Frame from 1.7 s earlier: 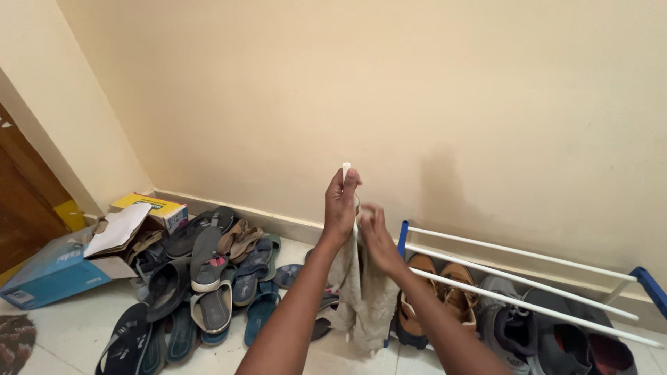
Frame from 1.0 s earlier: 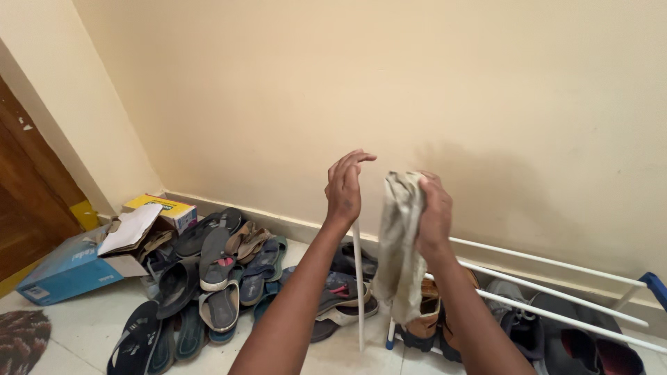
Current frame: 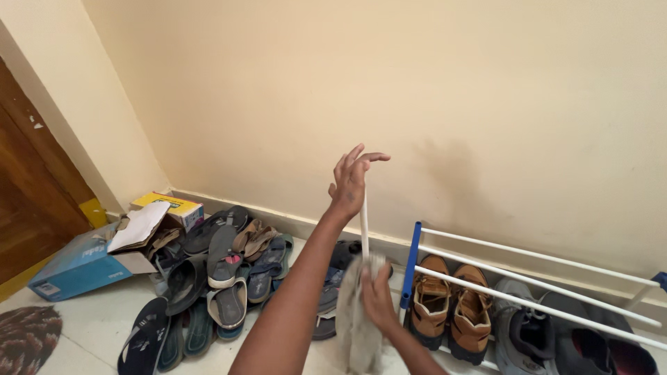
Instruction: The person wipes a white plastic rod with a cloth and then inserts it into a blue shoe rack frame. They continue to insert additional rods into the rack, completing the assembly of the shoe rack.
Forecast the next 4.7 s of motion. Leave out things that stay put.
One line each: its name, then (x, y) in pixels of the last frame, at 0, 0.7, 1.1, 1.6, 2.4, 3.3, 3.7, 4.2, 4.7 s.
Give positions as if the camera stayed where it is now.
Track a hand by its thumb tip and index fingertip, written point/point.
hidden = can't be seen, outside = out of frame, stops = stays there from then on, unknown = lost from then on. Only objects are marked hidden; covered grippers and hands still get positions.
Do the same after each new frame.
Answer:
white plastic rod: (365, 237) (369, 241) (363, 250) (369, 253) (332, 178) (547, 297) (572, 335) (572, 334) (564, 331)
beige cleaning cloth: (360, 312) (362, 314) (387, 281) (471, 293) outside stops
left hand: (366, 164)/(384, 160) (371, 165)/(392, 166) (359, 163)/(373, 182) (369, 240)/(374, 245) (337, 176)/(332, 168) (420, 294)/(400, 258) (411, 302)/(401, 263) (395, 299)/(402, 273) (403, 308)/(404, 273)
right hand: (368, 267)/(385, 257) (371, 270)/(383, 256) (427, 243)/(449, 240) (492, 214)/(484, 207) (427, 284)/(423, 284) (538, 299)/(530, 282) (548, 336)/(546, 322) (543, 336)/(532, 319) (492, 321)/(485, 304)

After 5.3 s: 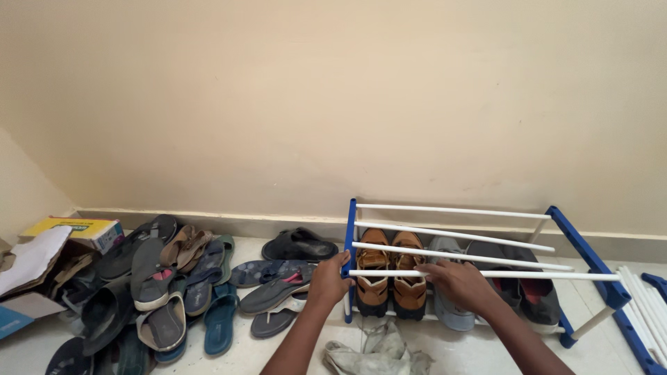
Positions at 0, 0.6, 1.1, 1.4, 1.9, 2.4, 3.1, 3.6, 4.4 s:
left hand: (352, 284)/(346, 251) (345, 248)/(345, 237) (354, 243)/(348, 239) (354, 240)/(337, 240) (352, 242)/(356, 257) (352, 239)/(352, 259) (358, 249)/(350, 227) stops
right hand: (430, 281)/(417, 266) (424, 278)/(414, 265) (413, 275)/(399, 263) (410, 274)/(398, 261) (408, 274)/(398, 262) (403, 274)/(396, 265) (393, 282)/(390, 261) (532, 281)/(534, 262) (604, 292)/(610, 284)

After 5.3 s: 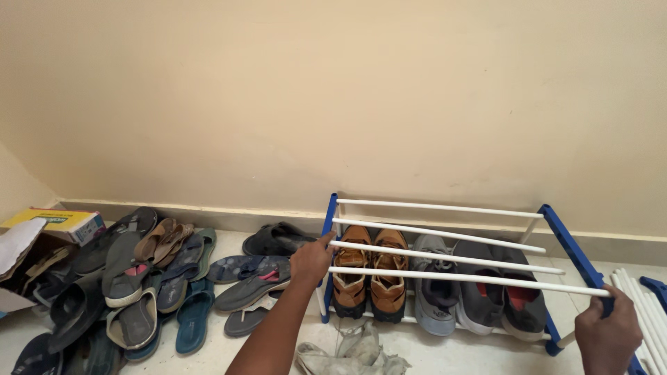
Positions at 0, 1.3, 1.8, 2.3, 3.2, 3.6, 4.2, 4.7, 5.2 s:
white plastic rod: (467, 278) (453, 274) (450, 276) (452, 275) (452, 276) (448, 276) (456, 277) stops
left hand: (335, 247)/(333, 232) (326, 232)/(331, 232) (323, 232)/(329, 234) (335, 245)/(329, 233) (319, 234)/(315, 237) (313, 235)/(317, 242) (328, 236)/(312, 234) (332, 245)/(318, 220) (332, 245)/(327, 224)
right hand: (598, 305)/(605, 300) (375, 280)/(369, 263) (368, 276)/(369, 267) (393, 281)/(376, 262) (385, 280)/(378, 260) (397, 279)/(385, 265) (389, 280)/(383, 267) (391, 280)/(389, 267) (389, 278)/(390, 270)

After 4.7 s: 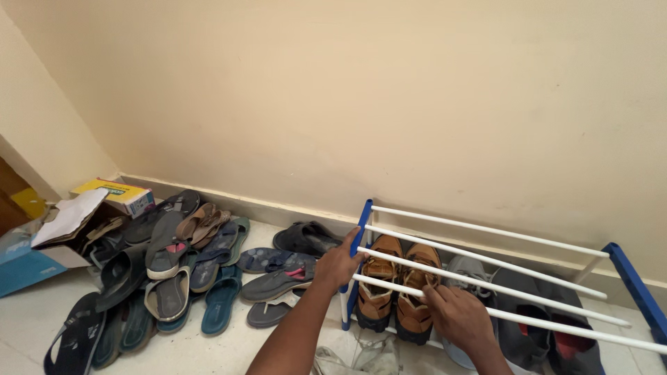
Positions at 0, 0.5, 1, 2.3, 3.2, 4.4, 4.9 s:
white plastic rod: (500, 314) (501, 311) (505, 310) (495, 315) (492, 313) (483, 316) (488, 319)
blue and white shoe rack: (487, 289) (487, 287) (485, 285) (488, 287) (485, 286) (478, 289) (473, 289)
left hand: (366, 253)/(355, 225) (367, 254)/(364, 231) (367, 251)/(361, 230) (368, 252)/(364, 233) (367, 251)/(363, 232) (368, 248)/(361, 228) (517, 326)/(505, 302)
right hand: (426, 302)/(426, 287) (424, 298)/(426, 291) (429, 296)/(431, 289) (463, 310)/(450, 296) (597, 344)/(585, 332) outside/(631, 348) outside/(646, 350)

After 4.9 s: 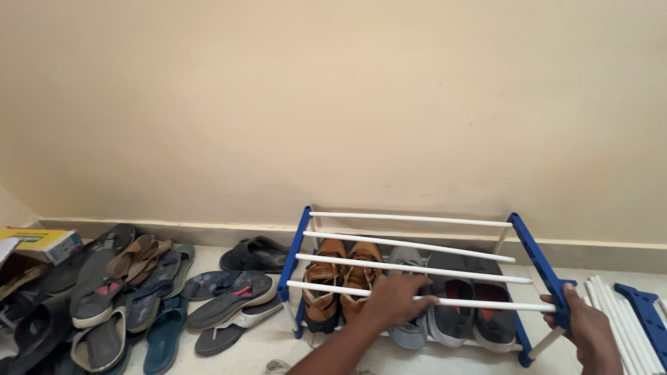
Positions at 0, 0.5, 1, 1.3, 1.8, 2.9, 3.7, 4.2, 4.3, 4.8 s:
left hand: (438, 299)/(428, 280) (448, 301)/(446, 296) (451, 301)/(446, 294) (450, 300)/(447, 295) (450, 301)/(449, 295) (458, 279)/(452, 263) (444, 270)/(451, 262) (440, 266)/(452, 263) (440, 265)/(453, 262) (453, 264)/(452, 262)
right hand: (567, 286)/(549, 298) (551, 285)/(538, 296) (538, 288)/(534, 296) (565, 280)/(538, 290) (579, 284)/(536, 287) (567, 277)/(541, 282) (551, 278)/(540, 263) (549, 277)/(536, 261) stops

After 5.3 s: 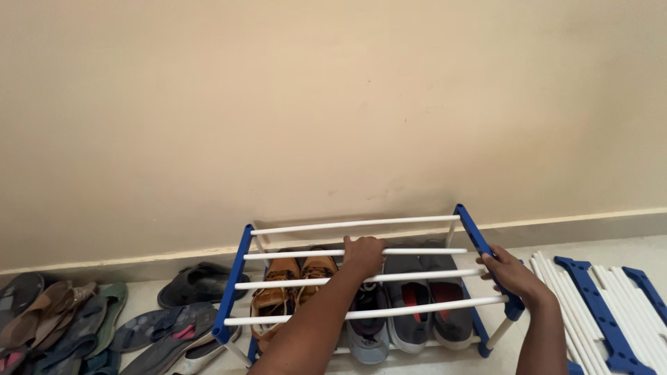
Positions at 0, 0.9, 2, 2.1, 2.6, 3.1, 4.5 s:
left hand: (383, 260)/(385, 251) (392, 246)/(390, 247) (399, 251)/(406, 233) (401, 252)/(406, 232) (410, 253)/(415, 211) (412, 251)/(417, 215) (416, 254)/(417, 216)
right hand: (485, 255)/(484, 251) (477, 241)/(470, 232) (477, 242)/(473, 233) stops

